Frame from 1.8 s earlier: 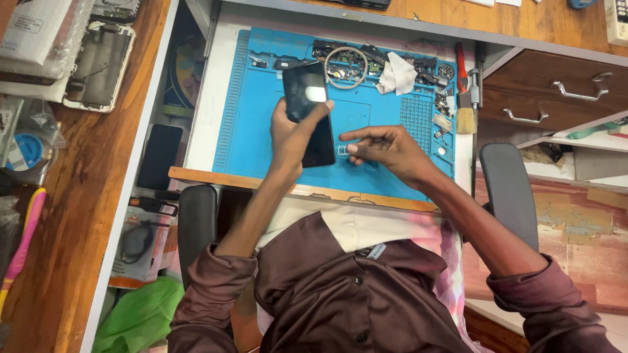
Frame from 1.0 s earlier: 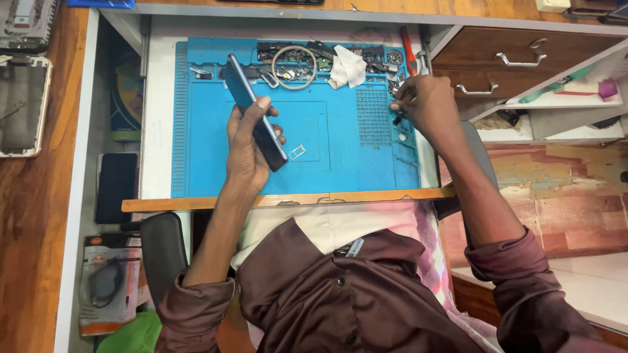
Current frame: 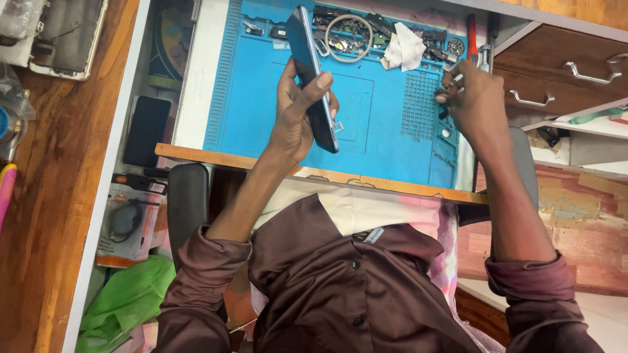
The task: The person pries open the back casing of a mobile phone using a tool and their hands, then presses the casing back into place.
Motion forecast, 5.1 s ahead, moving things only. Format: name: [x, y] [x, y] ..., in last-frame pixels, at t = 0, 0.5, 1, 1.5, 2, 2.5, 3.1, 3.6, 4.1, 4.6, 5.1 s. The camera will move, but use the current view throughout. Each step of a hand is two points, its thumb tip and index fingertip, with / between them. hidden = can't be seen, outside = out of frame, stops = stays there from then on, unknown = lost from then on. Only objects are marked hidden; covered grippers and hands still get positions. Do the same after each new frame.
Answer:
dark blue smartphone: [313, 79] [317, 79] [318, 82] [319, 91] [313, 92] [315, 95] [318, 95] [315, 101] [319, 102] [316, 97] [335, 110]
small black pry pick: [444, 113] [365, 108] [357, 121] [363, 124] [358, 121] [359, 123] [361, 118] [363, 122] [362, 118] [369, 117] [372, 112]
left hand: [326, 82]/[318, 61] [336, 81]/[313, 54] [338, 84]/[315, 51] [353, 96]/[306, 60] [349, 97]/[294, 62] [345, 96]/[294, 61] [340, 98]/[298, 62] [346, 106]/[287, 73] [350, 106]/[281, 72] [338, 94]/[299, 62] [355, 108]/[336, 81]
right hand: [445, 91]/[449, 81] [372, 113]/[366, 103] [366, 125]/[364, 117] [363, 130]/[366, 121] [361, 127]/[365, 119] [362, 128]/[364, 122] [369, 125]/[370, 110] [367, 133]/[372, 125] [367, 125]/[368, 115] [378, 124]/[383, 114] [379, 119]/[382, 105]

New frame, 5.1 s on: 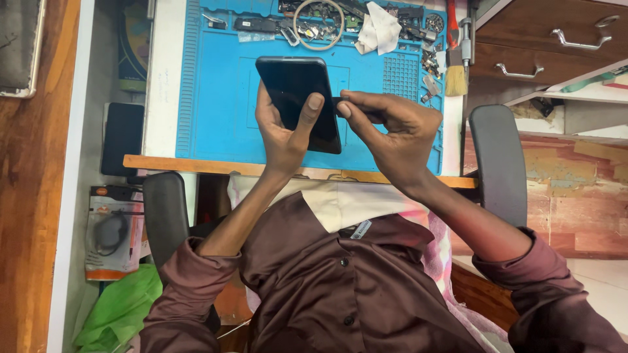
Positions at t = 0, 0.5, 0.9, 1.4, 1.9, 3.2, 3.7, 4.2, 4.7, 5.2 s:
small black pry pick: [338, 102] [345, 108] [341, 107] [332, 127] [340, 100] [339, 103] [352, 97] [346, 96] [346, 103] [343, 102]
left hand: [320, 99]/[299, 72] [333, 112]/[297, 94] [329, 111]/[296, 90] [325, 121]/[300, 91] [318, 102]/[307, 84] [329, 113]/[289, 102] [319, 99]/[298, 83] [327, 106]/[306, 93] [328, 109]/[306, 90] [326, 107]/[308, 87]
right hand: [346, 109]/[348, 94] [344, 115]/[356, 111] [348, 115]/[351, 111] [341, 126]/[341, 114] [350, 105]/[349, 88] [343, 109]/[352, 106] [355, 102]/[356, 85] [357, 99]/[354, 83] [353, 103]/[352, 91] [354, 102]/[350, 89]

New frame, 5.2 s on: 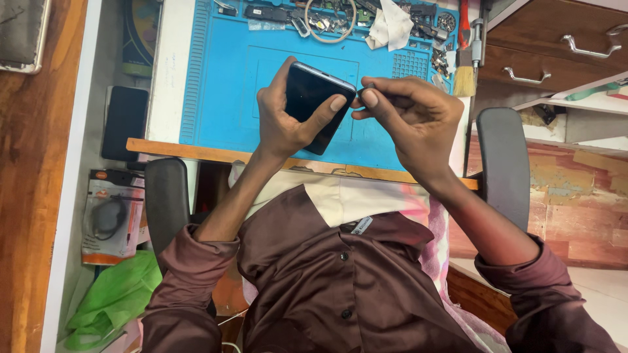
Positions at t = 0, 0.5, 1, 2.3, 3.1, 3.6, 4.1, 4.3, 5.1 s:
dark blue smartphone: [319, 104] [317, 99] [321, 101] [327, 113] [327, 110] [328, 109] [333, 110] [333, 107] [333, 112]
small black pry pick: [359, 95] [360, 94] hidden [352, 102] [350, 106] [350, 108] [362, 100] [360, 94] [365, 89]
left hand: [341, 99]/[322, 78] [345, 118]/[303, 58] [347, 119]/[311, 79] [351, 127]/[322, 91] [356, 129]/[324, 94] [356, 119]/[322, 84] [357, 118]/[326, 91] [357, 113]/[324, 87] [362, 127]/[339, 83]
right hand: [371, 95]/[367, 82] [363, 101]/[371, 90] [359, 101]/[362, 89] [360, 105]/[362, 89] [357, 115]/[356, 101] [359, 112]/[359, 101] [373, 105]/[375, 93] [368, 101]/[370, 88] [373, 93]/[375, 77]

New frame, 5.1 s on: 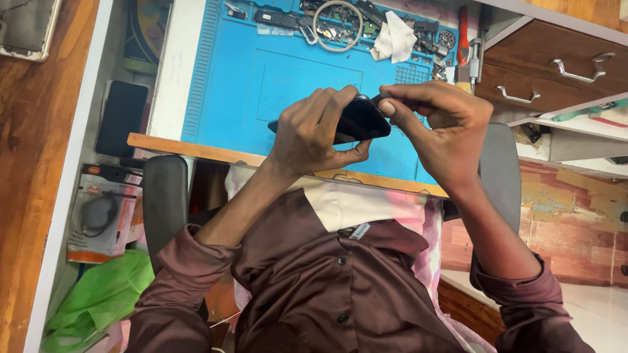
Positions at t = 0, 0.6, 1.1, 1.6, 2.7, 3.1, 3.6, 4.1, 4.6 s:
dark blue smartphone: [345, 120] [340, 116] [338, 118] [344, 128] [343, 123] [345, 121] [350, 123] [347, 116] [326, 91]
small black pry pick: [379, 99] [376, 109] [370, 110] [374, 106] hidden hidden [379, 102] hidden hidden
left hand: [371, 135]/[354, 91] [371, 129]/[344, 86] [367, 134]/[341, 91] [370, 142]/[350, 100] [370, 131]/[358, 97] [371, 130]/[357, 93] [371, 137]/[361, 98] [378, 144]/[362, 70] [310, 79]/[334, 84]
right hand: [386, 103]/[390, 88] [378, 113]/[387, 109] [375, 114]/[378, 108] [381, 109]/[381, 91] [386, 131]/[375, 103] [384, 122]/[372, 101] [390, 106]/[386, 89] [359, 118]/[399, 98] [350, 121]/[396, 113]

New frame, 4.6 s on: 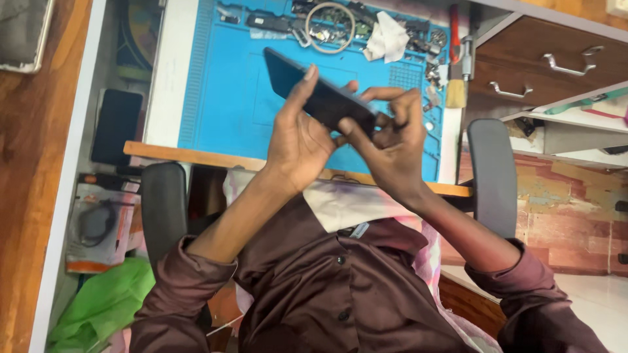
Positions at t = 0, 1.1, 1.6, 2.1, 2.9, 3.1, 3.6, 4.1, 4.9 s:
dark blue smartphone: [320, 94] [269, 85] [271, 87] [269, 95] [283, 88] [292, 93] [310, 103] [311, 109] [324, 106]
small black pry pick: hidden [339, 123] [343, 120] [337, 116] [347, 121] [366, 106] [353, 125] [358, 122] [365, 117]
left hand: [304, 83]/[328, 87] [281, 79]/[259, 64] [300, 89]/[235, 57] [303, 97]/[231, 68] [330, 113]/[241, 44] [339, 121]/[253, 53] [358, 132]/[286, 62] [362, 132]/[291, 76] [362, 140]/[294, 62]
right hand: [344, 124]/[389, 114] [351, 127]/[348, 110] [352, 129]/[349, 119] [347, 123]/[344, 112] [355, 120]/[359, 113] [374, 108]/[377, 95] [355, 129]/[360, 120] [355, 130]/[358, 125] [372, 122]/[378, 109]

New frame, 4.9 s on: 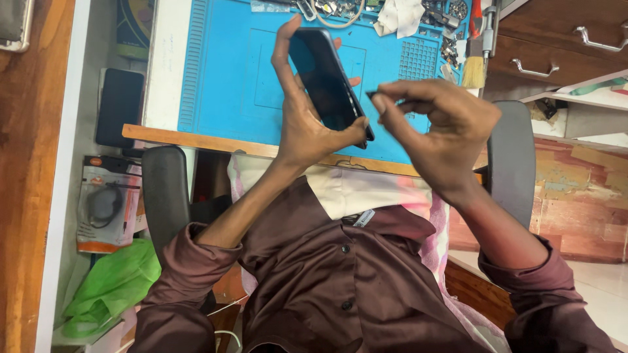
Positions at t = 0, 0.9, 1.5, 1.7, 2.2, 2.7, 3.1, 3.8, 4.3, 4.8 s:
dark blue smartphone: [328, 83] [343, 95] [344, 102] [344, 99] [346, 92] [345, 91] [347, 94] [337, 91] [339, 89] [349, 84]
small black pry pick: [373, 95] [374, 86] [379, 99] [379, 93] [385, 77] [396, 70] [389, 77] [388, 86] [390, 85] [392, 72]
left hand: [369, 121]/[294, 32] [376, 131]/[319, 47] [389, 134]/[330, 70] [378, 122]/[332, 61] [364, 133]/[340, 54] [369, 137]/[337, 44] [368, 137]/[343, 47] [353, 123]/[320, 61] [350, 124]/[323, 57] [367, 125]/[304, 24]
right hand: [381, 101]/[387, 86] [381, 93]/[390, 84] [375, 108]/[384, 113] [378, 101]/[390, 105] [390, 86]/[399, 82] [402, 74]/[411, 60] [397, 84]/[406, 72] [393, 95]/[403, 97] [393, 93]/[403, 92] [398, 80]/[403, 67]

